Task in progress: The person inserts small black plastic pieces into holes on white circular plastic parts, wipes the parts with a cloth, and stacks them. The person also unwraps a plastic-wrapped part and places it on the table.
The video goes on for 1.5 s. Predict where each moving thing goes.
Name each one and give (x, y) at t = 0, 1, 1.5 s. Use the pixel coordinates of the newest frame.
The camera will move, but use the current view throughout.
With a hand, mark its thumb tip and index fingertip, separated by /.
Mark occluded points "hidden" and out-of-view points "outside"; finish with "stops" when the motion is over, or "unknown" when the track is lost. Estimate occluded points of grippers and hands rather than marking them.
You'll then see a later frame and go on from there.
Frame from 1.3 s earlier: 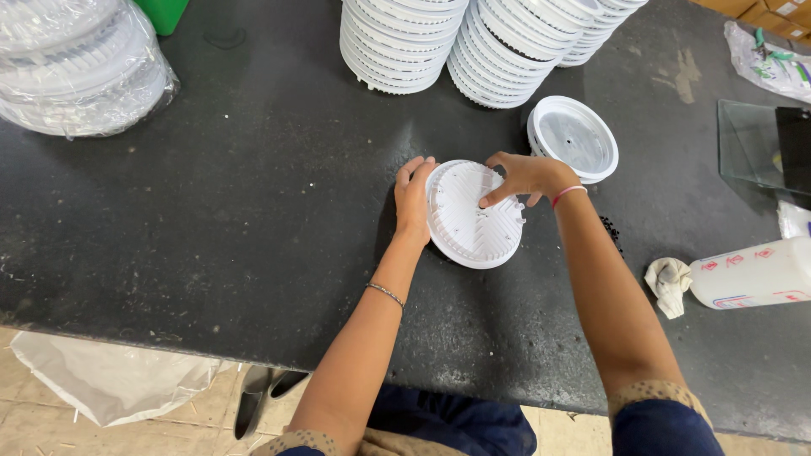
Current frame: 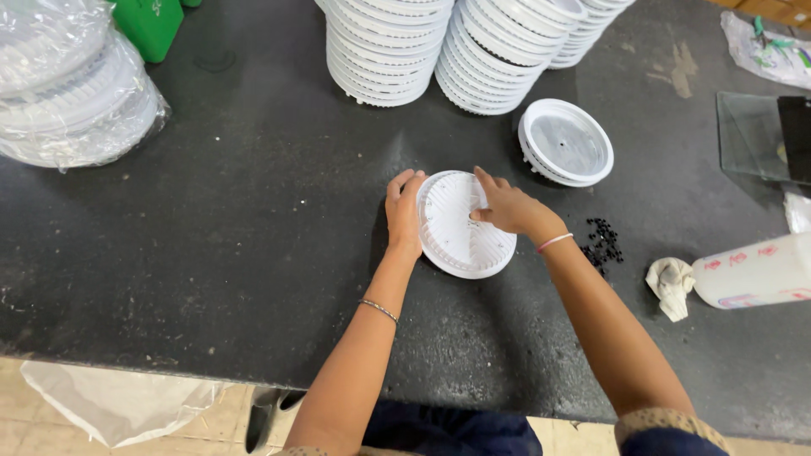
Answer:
white circular plastic part: (466, 224) (603, 106) (577, 132)
left hand: (418, 176)/(413, 170) (402, 157)/(409, 144) (399, 157)/(409, 145)
right hand: (473, 219)/(482, 168) (592, 141)/(597, 128) (551, 157)/(558, 146)

